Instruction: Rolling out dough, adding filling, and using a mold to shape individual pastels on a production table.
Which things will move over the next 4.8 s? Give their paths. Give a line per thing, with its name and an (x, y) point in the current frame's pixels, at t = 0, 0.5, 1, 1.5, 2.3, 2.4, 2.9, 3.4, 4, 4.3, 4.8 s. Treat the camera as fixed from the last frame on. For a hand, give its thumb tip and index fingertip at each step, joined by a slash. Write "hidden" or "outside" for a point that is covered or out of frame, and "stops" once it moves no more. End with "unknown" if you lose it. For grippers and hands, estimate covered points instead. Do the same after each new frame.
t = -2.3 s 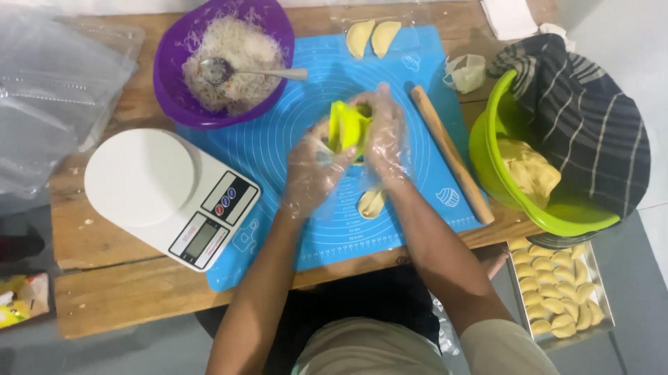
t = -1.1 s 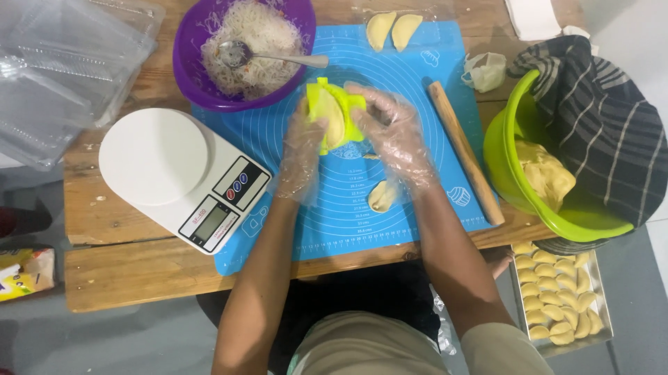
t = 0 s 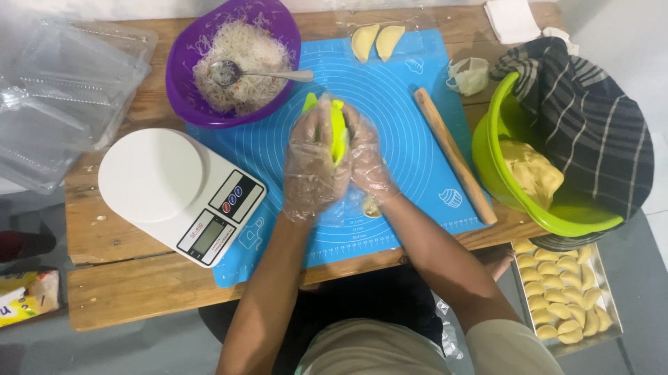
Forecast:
lime green pastel mold: (334, 129) (322, 126) (329, 128) (326, 122) (322, 120) stops
half-moon pastel: hidden (342, 105) (406, 55) (409, 33) (413, 38) (412, 38) (407, 44) stops
left hand: (349, 144)/(329, 101) (335, 136)/(308, 95) (322, 134)/(306, 98) (319, 129)/(307, 91) (316, 124)/(305, 86) stops
right hand: (318, 130)/(321, 107) (333, 107)/(326, 93) (423, 29)/(418, 32) (421, 26)/(416, 21) (419, 59)/(427, 41) (418, 51)/(425, 39) (432, 14)/(432, 20) (413, 16)/(409, 18) (406, 35)/(401, 39) (389, 25)/(393, 32) (412, 52)/(409, 40)

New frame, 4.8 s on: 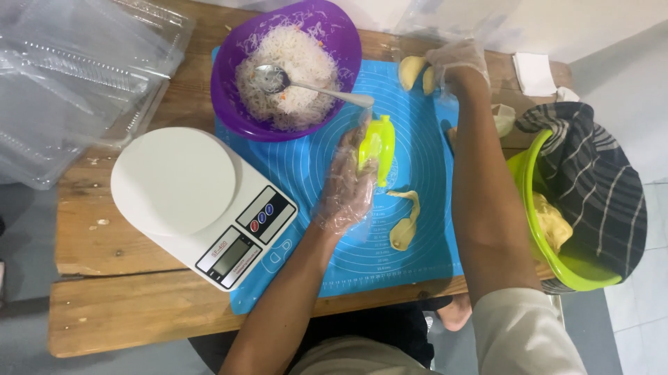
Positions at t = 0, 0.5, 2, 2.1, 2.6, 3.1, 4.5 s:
half-moon pastel: (410, 72) (410, 72) (414, 76) (410, 77) (404, 77) (402, 87) (402, 87)
right hand: (443, 86)/(442, 75) (439, 89)/(435, 75) (425, 58)/(416, 44) (425, 68)/(412, 47) (416, 57)/(410, 44) (437, 49)/(433, 55) (437, 87)/(424, 73)

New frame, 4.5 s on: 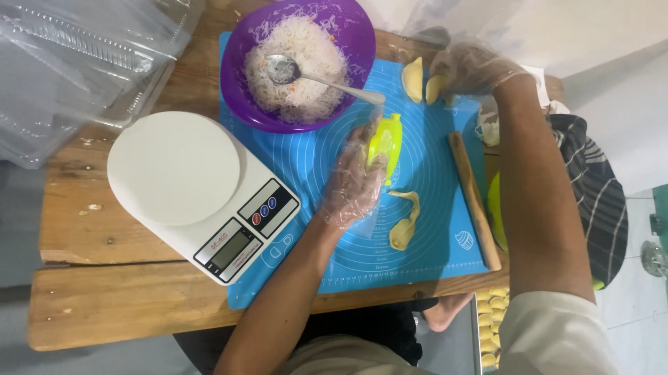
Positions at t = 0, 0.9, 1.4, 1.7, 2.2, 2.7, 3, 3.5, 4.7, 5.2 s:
half-moon pastel: (446, 104) (446, 104) (446, 104) (446, 104) (446, 104) (446, 104) (446, 104) (448, 103) (450, 90) (454, 90)
half-moon pastel: (434, 89) (436, 100) (440, 97) (445, 94) (441, 101) (435, 100) stops
right hand: (442, 91)/(430, 76) (448, 107)/(446, 105) (460, 96)/(439, 95) (462, 84)/(447, 87) (448, 107)/(437, 95) (446, 98)/(429, 90) (447, 85)/(433, 80) (458, 103)/(453, 101) (452, 90)/(445, 85) (452, 94)/(449, 83)

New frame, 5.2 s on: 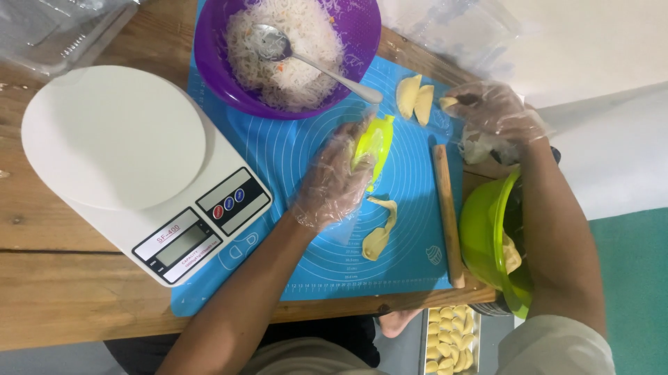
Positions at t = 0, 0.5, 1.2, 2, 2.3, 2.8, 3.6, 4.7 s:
lime green pastel mold: (374, 149) (374, 151) (372, 151) (375, 159) (370, 153) (356, 147) (380, 169) (368, 154)
half-moon pastel: (449, 103) (459, 111) (441, 116) stops
left hand: (374, 154)/(374, 113) (373, 155)/(374, 112) (377, 155)/(376, 116) (381, 148)/(378, 122) (360, 143)/(349, 133) (331, 132)/(340, 116) (357, 145)/(357, 117) (335, 153)/(349, 111)
right hand: (445, 107)/(443, 95) (455, 109)/(466, 101) (452, 98)/(458, 108) (478, 137)/(477, 134) (473, 240)/(472, 216) (422, 294)/(422, 274) (437, 287)/(439, 273) (404, 355)/(407, 349)

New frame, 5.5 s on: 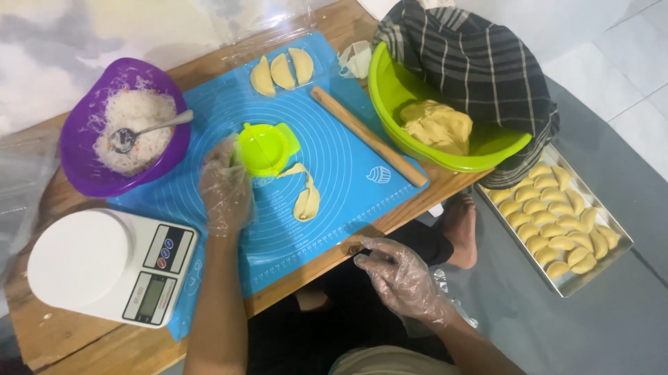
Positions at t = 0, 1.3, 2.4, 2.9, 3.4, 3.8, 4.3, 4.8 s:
lime green pastel mold: (265, 149) (279, 150) (273, 146) (274, 143) (274, 142) (274, 142) (267, 144) (248, 143)
dark checkered cloth: (478, 71) (478, 71) (478, 71) (467, 54) (457, 47) (457, 45) (460, 57) (460, 57)
left hand: (235, 157)/(232, 135) (280, 172)/(271, 154) (271, 162)/(263, 154) (266, 161)/(267, 153) (268, 157)/(265, 157) (268, 159)/(266, 155) (266, 170)/(263, 161) (255, 164)/(245, 159)
right hand: (373, 266)/(358, 259) (442, 237)/(428, 235) (504, 122)/(491, 123) (484, 121)/(462, 95) (490, 107)/(484, 83) (473, 110)/(456, 95) (426, 144)/(436, 145) (297, 223)/(273, 165)

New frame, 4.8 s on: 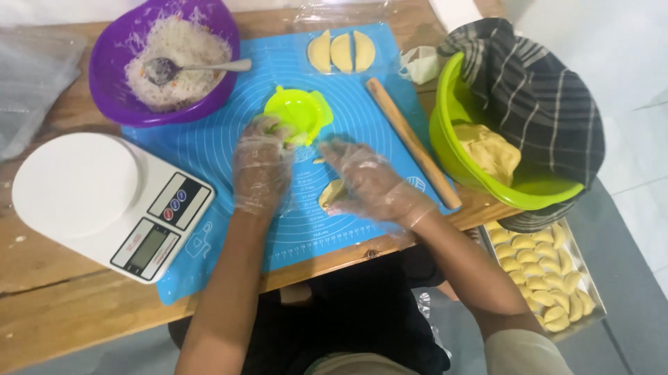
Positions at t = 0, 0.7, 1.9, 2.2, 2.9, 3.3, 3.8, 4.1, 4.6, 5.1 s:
dough scrap: (332, 194) (579, 108) hidden hidden hidden hidden hidden hidden hidden hidden
clear plastic clamshell box: (342, 29) (342, 29) (347, 7) (344, 10) (321, 1) (310, 5) (313, 15) (312, 15) (317, 2) (317, 2)
left hand: (296, 139)/(286, 131) (293, 143)/(290, 131) (303, 144)/(294, 136) (301, 143)/(292, 137) (296, 140)/(288, 136) (294, 139)/(289, 135) (300, 131)/(270, 131) (299, 141)/(284, 135) (299, 141)/(292, 133) (306, 142)/(292, 134)
right hand: (325, 213)/(317, 146) (531, 139)/(524, 162) outside outside outside (342, 7)/outside (337, 46)/(353, 34) (339, 43)/(346, 27) outside (409, 64)/(409, 62)

